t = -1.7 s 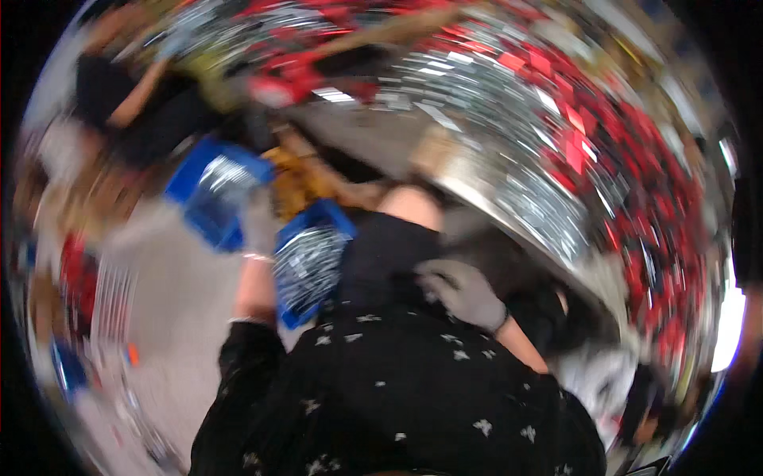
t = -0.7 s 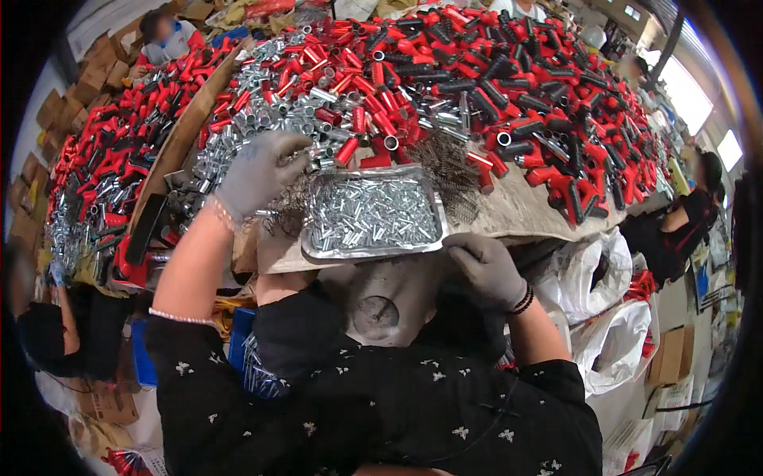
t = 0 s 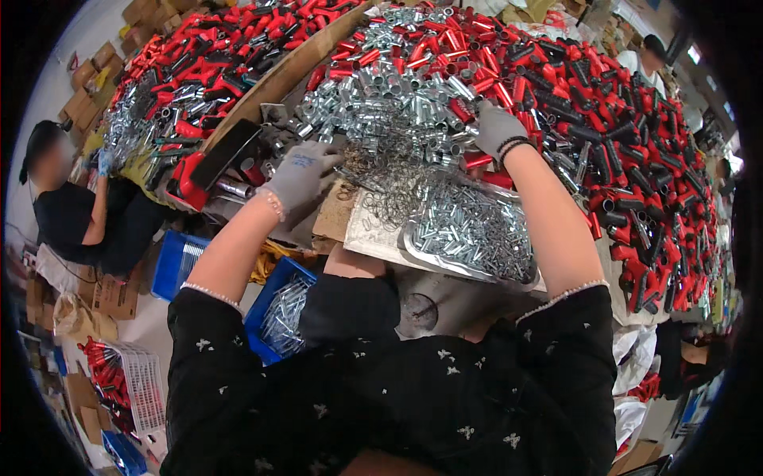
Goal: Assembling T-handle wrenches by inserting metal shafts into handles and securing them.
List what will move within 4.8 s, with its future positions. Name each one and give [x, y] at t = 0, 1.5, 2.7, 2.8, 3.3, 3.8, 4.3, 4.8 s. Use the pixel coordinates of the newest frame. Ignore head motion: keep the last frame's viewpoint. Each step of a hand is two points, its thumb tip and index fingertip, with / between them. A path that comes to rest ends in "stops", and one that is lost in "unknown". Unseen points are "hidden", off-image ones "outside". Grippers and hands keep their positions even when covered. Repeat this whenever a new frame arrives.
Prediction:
steel shaft with thin pin: hidden [446, 327] [440, 321] [444, 328] [506, 320] [626, 289] [535, 312] [501, 322]
short steel sleeve: hidden [468, 328] [449, 318] [454, 326] [518, 315] [635, 286] [539, 304] [507, 313]
left hand: [336, 175]/[340, 160] [447, 360]/[460, 297] [446, 332]/[441, 309] [450, 343]/[442, 321] [481, 325]/[490, 297] [470, 335]/[472, 323] [494, 304]/[498, 302] [499, 327]/[498, 328]
right hand: [489, 129]/[491, 113] [463, 346]/[468, 320] [456, 325]/[458, 312] [449, 333]/[451, 322] [487, 320]/[485, 300] [626, 273]/[627, 265] [567, 283]/[538, 277] [521, 307]/[514, 295]

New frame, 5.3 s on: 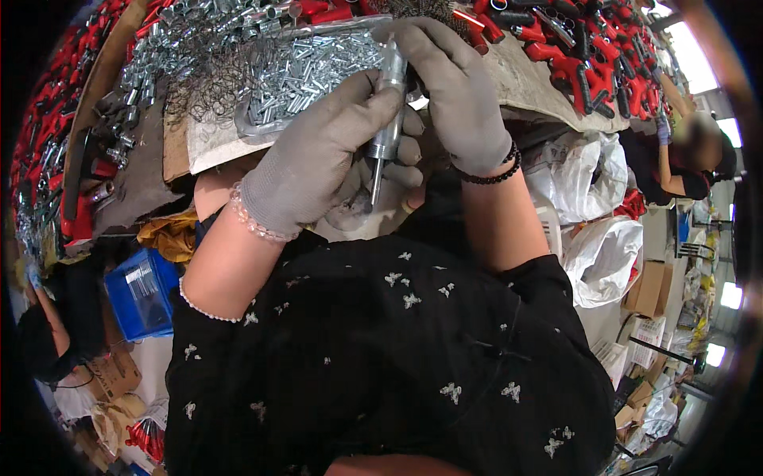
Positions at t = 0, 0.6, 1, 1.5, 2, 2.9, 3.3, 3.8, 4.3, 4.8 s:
steel shaft with thin pin: [385, 125] [361, 129] [372, 121] [353, 214] [584, 85] [328, 152] [328, 196] [349, 220] [363, 209] [347, 195]
short steel sleeve: [389, 95] [368, 87] [374, 113] hidden hidden [289, 159] [282, 180] [315, 205] [337, 196] [301, 183]
left hand: [392, 86]/[411, 98] [372, 108]/[385, 114] [372, 129]/[383, 141] [328, 194]/[347, 174] [369, 173]/[397, 168] [346, 174]/[340, 138] [338, 191]/[328, 153] [367, 222]/[345, 203] [382, 213]/[366, 201] [335, 175]/[344, 154]
right hand: [407, 38]/[379, 39] [378, 61]/[356, 51] [390, 88]/[366, 77] [346, 195]/[304, 171] [539, 50]/[528, 54] [354, 188]/[336, 171] [340, 187]/[324, 134] [360, 201]/[342, 169] [367, 174]/[352, 158] [369, 232]/[351, 236]

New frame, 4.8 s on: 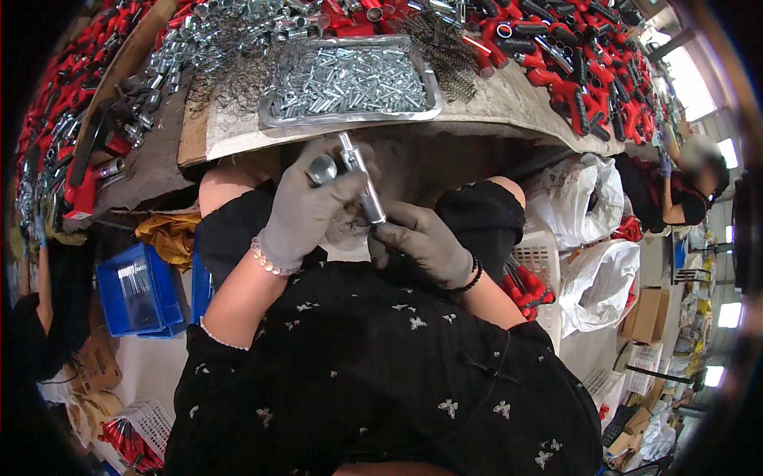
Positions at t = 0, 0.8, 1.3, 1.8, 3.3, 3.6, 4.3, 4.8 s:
steel shaft with thin pin: [364, 188] [559, 169] [356, 205] [327, 197] [252, 174] [65, 162] [185, 122] [191, 117]
short steel sleeve: [322, 170] [275, 161] [308, 142] [288, 152] [241, 164] [61, 162] [185, 122] [180, 92]
left hand: [358, 162]/[364, 151] [247, 136]/[278, 129] [277, 116]/[305, 114] [253, 123]/[284, 114] [216, 147]/[255, 139] [46, 172]/[60, 110] [200, 121]/[188, 98] [139, 89]/[213, 78]
right hand: [381, 228]/[362, 233] [528, 175]/[515, 162] [395, 249]/[388, 259] [359, 234]/[354, 243] [280, 215]/[277, 222] [292, 229]/[284, 207] [331, 195]/[321, 179] [328, 180]/[318, 163]

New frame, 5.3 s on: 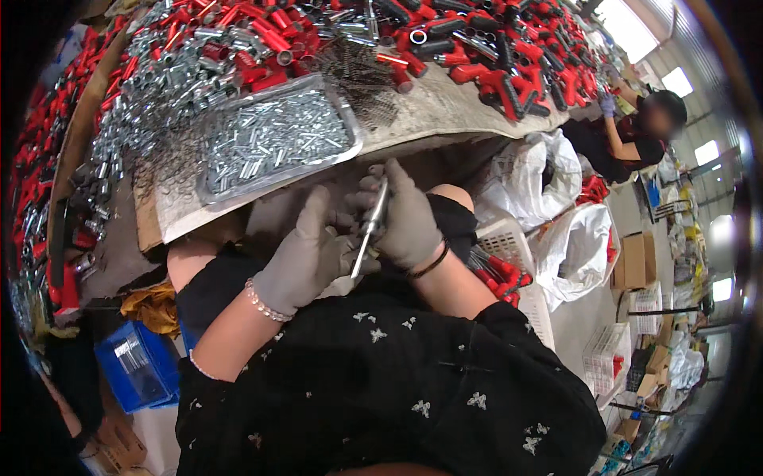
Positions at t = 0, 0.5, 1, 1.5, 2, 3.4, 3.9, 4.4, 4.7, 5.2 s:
steel shaft with thin pin: [372, 224] [452, 89] [351, 225] [335, 240] [327, 258] [245, 215] [265, 240] [288, 225] [298, 213] [288, 217]
short steel sleeve: [379, 202] [451, 73] [343, 189] [370, 193] [313, 266] [229, 242] hidden hidden hidden hidden
long steel tube: [371, 18] [371, 18] [371, 18] [371, 18] [371, 18] [371, 18] [371, 18] [371, 18] [371, 18] [378, 81]
short wire coil spring: hidden hidden hidden hidden hidden hidden [279, 232] [303, 218] [303, 208] [293, 211]
left hand: [316, 183]/[360, 203] [315, 224]/[337, 236] [348, 232]/[343, 204] [348, 253]/[337, 224] [323, 272]/[313, 255] [232, 250]/[227, 241] [237, 260]/[232, 249] [258, 245]/[255, 229] [283, 242]/[281, 221] [266, 245]/[260, 234]
right hand: [390, 158]/[374, 170] [459, 80]/[460, 76] [341, 203]/[340, 193] [340, 211]/[345, 210] [353, 244]/[338, 238] [290, 122]/[286, 107] [335, 199]/[312, 189] [369, 200]/[348, 181] [340, 95]/[339, 81] [382, 8]/[398, 11]

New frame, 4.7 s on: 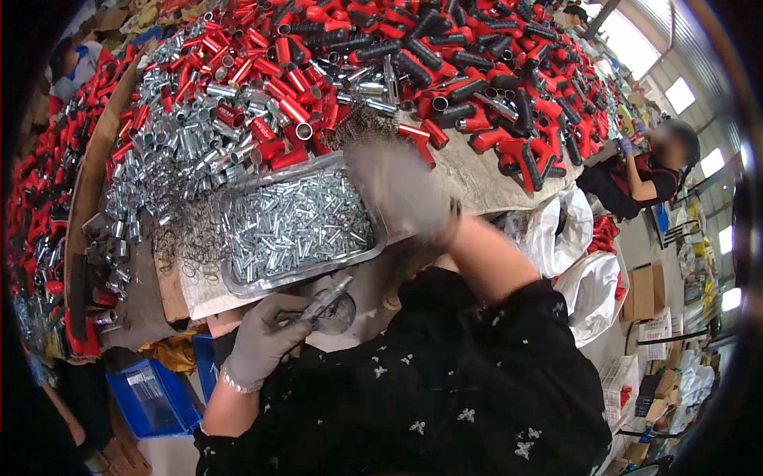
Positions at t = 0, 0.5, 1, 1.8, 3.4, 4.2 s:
steel shaft with thin pin: [324, 302] [314, 304] [336, 323] [305, 359] hidden hidden
long steel tube: [390, 83] [400, 166] [410, 286] [326, 342] [305, 324] [249, 311]
short wire coil spring: [329, 297] [319, 299] [332, 327] hidden hidden hidden
left hand: [311, 332]/[307, 307] [294, 332]/[286, 318] [312, 343]/[307, 335] [324, 369]/[311, 328] [295, 347]/[284, 314] [254, 327]/[261, 320]
right hand: [364, 178]/[363, 160] [406, 69]/[421, 69] [441, 268]/[434, 255] [323, 343]/[323, 329] [317, 332]/[309, 311] [250, 113]/[256, 83]

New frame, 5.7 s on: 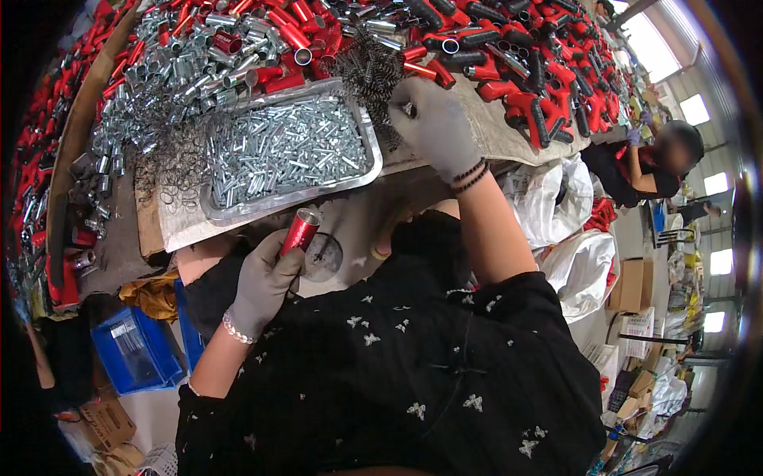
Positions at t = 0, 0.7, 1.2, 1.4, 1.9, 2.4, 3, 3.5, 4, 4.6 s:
red metal sleeve: [299, 234] [315, 221] [323, 238] [311, 240] [309, 250] [309, 292] [317, 328] [308, 299] [306, 280] [307, 308]
red and black pistol-grip handle: [523, 109] [523, 109] [523, 109] [519, 107] [417, 194] [380, 268] [373, 274] [378, 276] [378, 233] [368, 284]
long dark coil spring: hidden [409, 129] [353, 222] [330, 212] [348, 228] [330, 281] hidden hidden hidden hidden
left hand: [302, 248]/[305, 239] [317, 236]/[314, 223] [335, 261]/[321, 231] [319, 255]/[312, 232] [320, 264]/[306, 244] [312, 310]/[310, 301] [310, 334]/[323, 334] [310, 324]/[297, 293] [310, 306]/[299, 274] [292, 340]/[302, 303]
right hand: [394, 111]/[397, 96] [411, 134]/[416, 124] [399, 202]/[394, 184] [519, 105]/[542, 99] [417, 201]/[409, 179] [384, 267]/[354, 268] [375, 302]/[348, 314] [374, 306]/[351, 270] [392, 243]/[391, 180] [363, 281]/[342, 264]

